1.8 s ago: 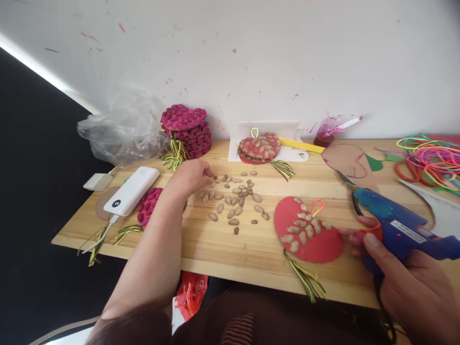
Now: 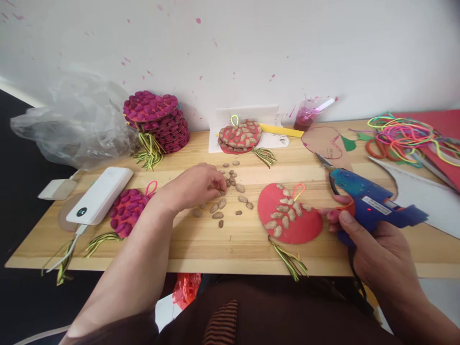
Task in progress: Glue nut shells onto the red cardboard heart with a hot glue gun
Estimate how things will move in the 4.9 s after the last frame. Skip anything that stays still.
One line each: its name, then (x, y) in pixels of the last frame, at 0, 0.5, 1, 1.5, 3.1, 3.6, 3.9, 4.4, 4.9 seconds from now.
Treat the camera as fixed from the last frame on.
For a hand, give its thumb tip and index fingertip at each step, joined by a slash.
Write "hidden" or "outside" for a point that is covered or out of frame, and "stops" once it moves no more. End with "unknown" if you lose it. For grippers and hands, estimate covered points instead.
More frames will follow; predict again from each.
left hand: (216, 190)/(223, 193) (219, 186)/(222, 190) (218, 188)/(222, 190) (216, 191)/(217, 191) (197, 177)/(205, 177) (189, 167)/(195, 169) (199, 171)/(201, 173) (201, 172)/(203, 174) (204, 168)/(200, 169)
right hand: (336, 211)/(332, 198) (338, 211)/(334, 198) (339, 212)/(334, 199) (336, 211)/(333, 199) (334, 213)/(331, 208) unknown

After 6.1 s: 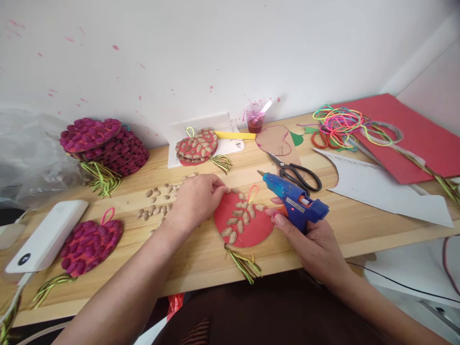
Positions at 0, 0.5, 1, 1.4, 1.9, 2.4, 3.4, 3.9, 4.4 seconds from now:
red cardboard heart with tassel: (243, 219) (243, 219) (243, 219) (243, 219) (243, 219) (243, 219) (241, 227) (246, 227) (240, 230)
left hand: (223, 188)/(223, 192) (224, 196)/(229, 193) (227, 199)/(231, 197) (229, 194)/(233, 195) (228, 193)/(234, 195) (221, 179)/(215, 193) (214, 265)/(209, 257) (208, 260)/(220, 245) (167, 293)/(180, 293)
right hand: (275, 215)/(269, 204) (274, 215)/(269, 205) (276, 223)/(269, 215) (275, 223)/(268, 215) (276, 223)/(269, 215) (278, 219)/(273, 214) (281, 217)/(280, 202) (281, 216)/(281, 201) (280, 213)/(281, 207)

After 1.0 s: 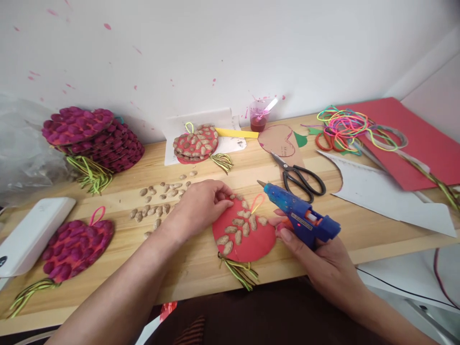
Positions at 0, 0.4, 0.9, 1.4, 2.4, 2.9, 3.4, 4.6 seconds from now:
blue hot glue gun: (298, 213) (295, 212) (295, 212) (300, 207) (306, 203) (307, 202) (306, 205) (309, 207)
left hand: (228, 201)/(232, 199) (230, 196)/(234, 196) (229, 195)/(235, 196) (223, 180)/(215, 195) (214, 273)/(208, 264) (207, 266)/(220, 251) (162, 303)/(177, 304) (173, 277)/(174, 268)
right hand: (281, 229)/(273, 219) (280, 229)/(271, 220) (280, 229)/(273, 220) (282, 225)/(276, 218) (286, 223)/(284, 206) (287, 222)/(285, 205) (285, 219)/(286, 212) (289, 219)/(286, 216)

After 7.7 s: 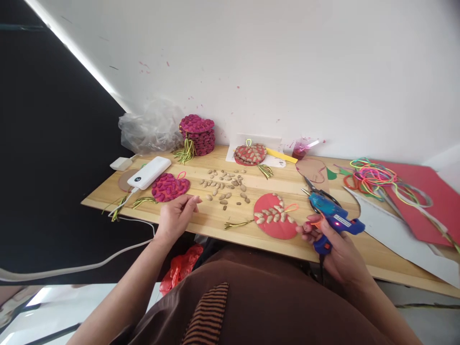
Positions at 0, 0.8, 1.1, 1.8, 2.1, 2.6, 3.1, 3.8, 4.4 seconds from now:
blue hot glue gun: (331, 214) (334, 195) (322, 193) (327, 194) (322, 192) (325, 194) (323, 194) (322, 195) (329, 193)
small brown nut shell: hidden hidden hidden (225, 170) (255, 181) (275, 194) (276, 195) (279, 186) (282, 177)
left hand: (197, 197)/(199, 204) (216, 171)/(218, 173) (218, 176)/(221, 178) (225, 166)/(220, 171) (254, 179)/(253, 180) (273, 193)/(272, 195) (273, 193)/(271, 196) (275, 194)/(272, 197) (285, 178)/(279, 179)
right hand: (318, 218)/(311, 219) (318, 198)/(312, 198) (311, 194)/(307, 200) (313, 200)/(307, 200) (311, 197)/(304, 200) (312, 196)/(307, 200) (311, 195)/(308, 201) (310, 196)/(306, 202) (317, 196)/(308, 201)

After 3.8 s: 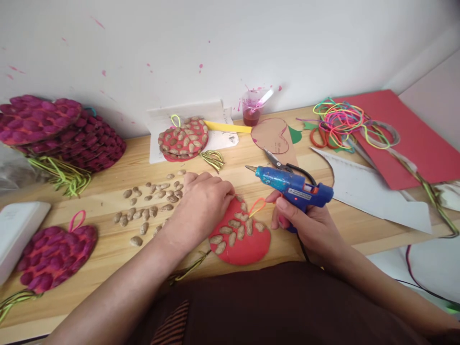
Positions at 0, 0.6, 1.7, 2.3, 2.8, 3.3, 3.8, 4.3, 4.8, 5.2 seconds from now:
blue hot glue gun: (293, 189) (301, 186) (302, 238) (299, 235) (298, 235) (297, 235) (298, 236) (297, 234) (298, 231) (295, 238)
left hand: (231, 196)/(229, 200) (229, 184)/(225, 182) (226, 198)/(223, 192) (227, 198)/(226, 192) (228, 197)/(226, 190) (228, 196)/(226, 191) (229, 198)/(225, 194) (229, 197)/(226, 193) (228, 198)/(224, 193) (223, 193)/(221, 187)
right hand: (275, 197)/(273, 203) (285, 198)/(274, 202) (276, 253)/(275, 255) (273, 250)/(279, 259) (271, 251)/(276, 260) (271, 252)/(273, 258) (271, 252)/(273, 258) (272, 251)/(274, 256) (273, 246)/(276, 251) (274, 254)/(278, 264)

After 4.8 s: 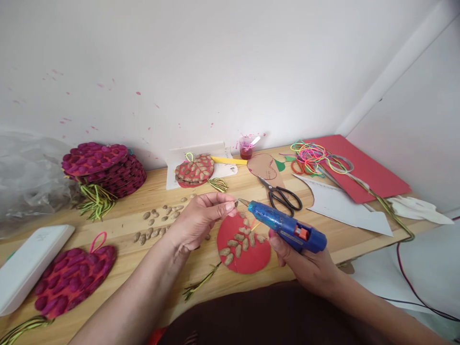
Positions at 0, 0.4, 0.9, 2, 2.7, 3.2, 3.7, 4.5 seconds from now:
right hand: (270, 240)/(274, 246) (271, 242)/(276, 253) (269, 245)/(274, 253) (269, 242)/(278, 255) (269, 241)/(276, 252) (270, 239)/(277, 249) (270, 240)/(277, 249) (269, 239)/(277, 253)

